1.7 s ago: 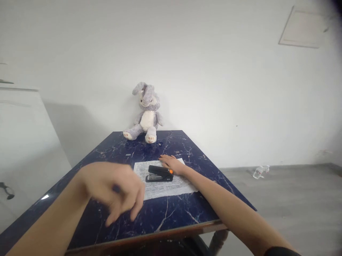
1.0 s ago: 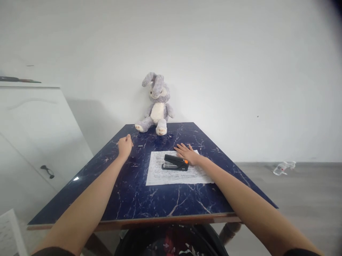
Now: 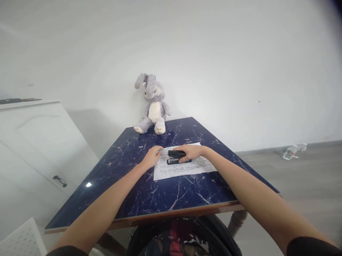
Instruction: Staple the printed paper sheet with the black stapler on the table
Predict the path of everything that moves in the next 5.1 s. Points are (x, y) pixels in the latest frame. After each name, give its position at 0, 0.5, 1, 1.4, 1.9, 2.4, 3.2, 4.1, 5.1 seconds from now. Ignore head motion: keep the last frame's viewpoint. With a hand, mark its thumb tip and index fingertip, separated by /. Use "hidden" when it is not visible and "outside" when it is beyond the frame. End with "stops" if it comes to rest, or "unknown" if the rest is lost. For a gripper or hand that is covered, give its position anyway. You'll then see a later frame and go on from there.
black stapler with orange button: (178, 156) (183, 151) (183, 150) (177, 152) (176, 153) (176, 153) (176, 153) (174, 153) (159, 163)
left hand: (160, 152)/(164, 150) (163, 154)/(166, 151) (163, 154)/(166, 151) (163, 153)/(167, 149) (164, 155)/(168, 152) (164, 155)/(168, 152) (164, 155)/(168, 152) (158, 152)/(161, 149) (143, 150)/(145, 147)
right hand: (180, 163)/(173, 157) (183, 156)/(177, 149) (183, 154)/(178, 147) (178, 154)/(171, 147) (179, 150)/(173, 150) (187, 151)/(175, 147) (188, 154)/(175, 147) (180, 155)/(172, 151) (167, 166)/(163, 160)

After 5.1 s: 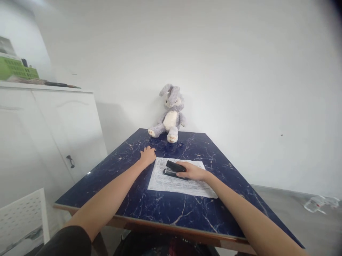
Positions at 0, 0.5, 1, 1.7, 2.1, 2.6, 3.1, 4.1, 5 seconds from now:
black stapler with orange button: (176, 170) (175, 169) (176, 169) (181, 166) (209, 156) (208, 159) (205, 158) (205, 157) (213, 151)
printed white paper sheet: (180, 179) (180, 179) (180, 179) (180, 179) (176, 166) (175, 162) (175, 158) (179, 175) (185, 160)
left hand: (154, 152)/(155, 151) (152, 152)/(154, 153) (152, 152)/(154, 152) (170, 160)/(172, 160) (164, 151)/(166, 151) (162, 148)/(166, 147) (162, 146)/(165, 147) (170, 158)/(172, 162) (170, 155)/(173, 151)
right hand: (177, 175)/(173, 168) (182, 179)/(178, 173) (182, 178)/(176, 170) (185, 171)/(184, 165) (206, 157)/(205, 152) (206, 164)/(200, 155) (200, 162)/(197, 156) (201, 162)/(201, 159) (208, 153)/(206, 147)

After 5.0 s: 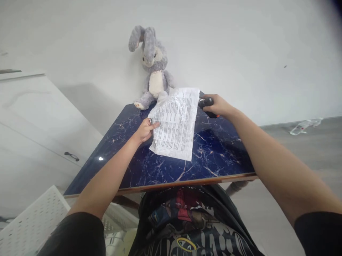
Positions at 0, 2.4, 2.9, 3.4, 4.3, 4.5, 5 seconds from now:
black stapler with orange button: (207, 105) hidden (187, 123) (178, 132) (181, 124) (183, 123) (186, 112)
printed white paper sheet: (175, 124) hidden (165, 143) (161, 145) (158, 149) (158, 147) (161, 145)

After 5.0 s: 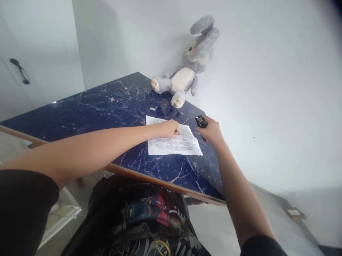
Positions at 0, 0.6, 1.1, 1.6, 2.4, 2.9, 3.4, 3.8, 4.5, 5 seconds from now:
black stapler with orange button: (202, 124) (204, 127) (194, 136) (190, 137) (186, 136) (178, 126) (182, 127) (184, 134) (192, 137) (182, 135)
printed white paper sheet: (172, 139) (186, 141) (188, 142) stops
left hand: (175, 136)/(181, 136) (177, 135)/(181, 136) (181, 129)/(183, 127) (177, 118)/(179, 123) (177, 114)/(177, 121) unknown
right hand: (200, 127)/(199, 123) (200, 131)/(200, 126) (193, 130)/(194, 127) (190, 133)/(185, 131) (189, 144)/(183, 128) (184, 129)/(177, 123) (187, 135)/(181, 124) (185, 139)/(183, 130) (194, 130)/(190, 123) (201, 132)/(201, 130)

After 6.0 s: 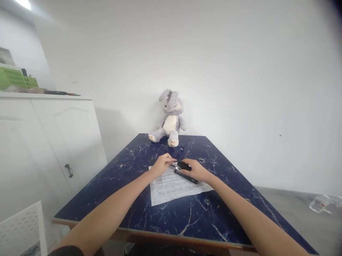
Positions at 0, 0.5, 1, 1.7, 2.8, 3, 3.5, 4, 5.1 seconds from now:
left hand: (174, 161)/(178, 161) (176, 166)/(177, 164) (177, 168)/(178, 165) (174, 166)/(177, 166) (172, 159)/(174, 162) (170, 156)/(172, 158) (172, 157)/(173, 158) (174, 165)/(176, 164) (174, 170)/(175, 165)

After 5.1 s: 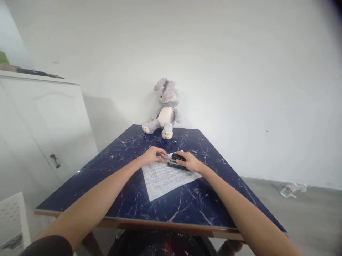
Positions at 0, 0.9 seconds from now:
black stapler with orange button: (179, 161) (191, 146)
left hand: (166, 163)/(168, 158) (166, 154)/(166, 155)
right hand: (176, 162)/(175, 160) (190, 145)/(189, 143)

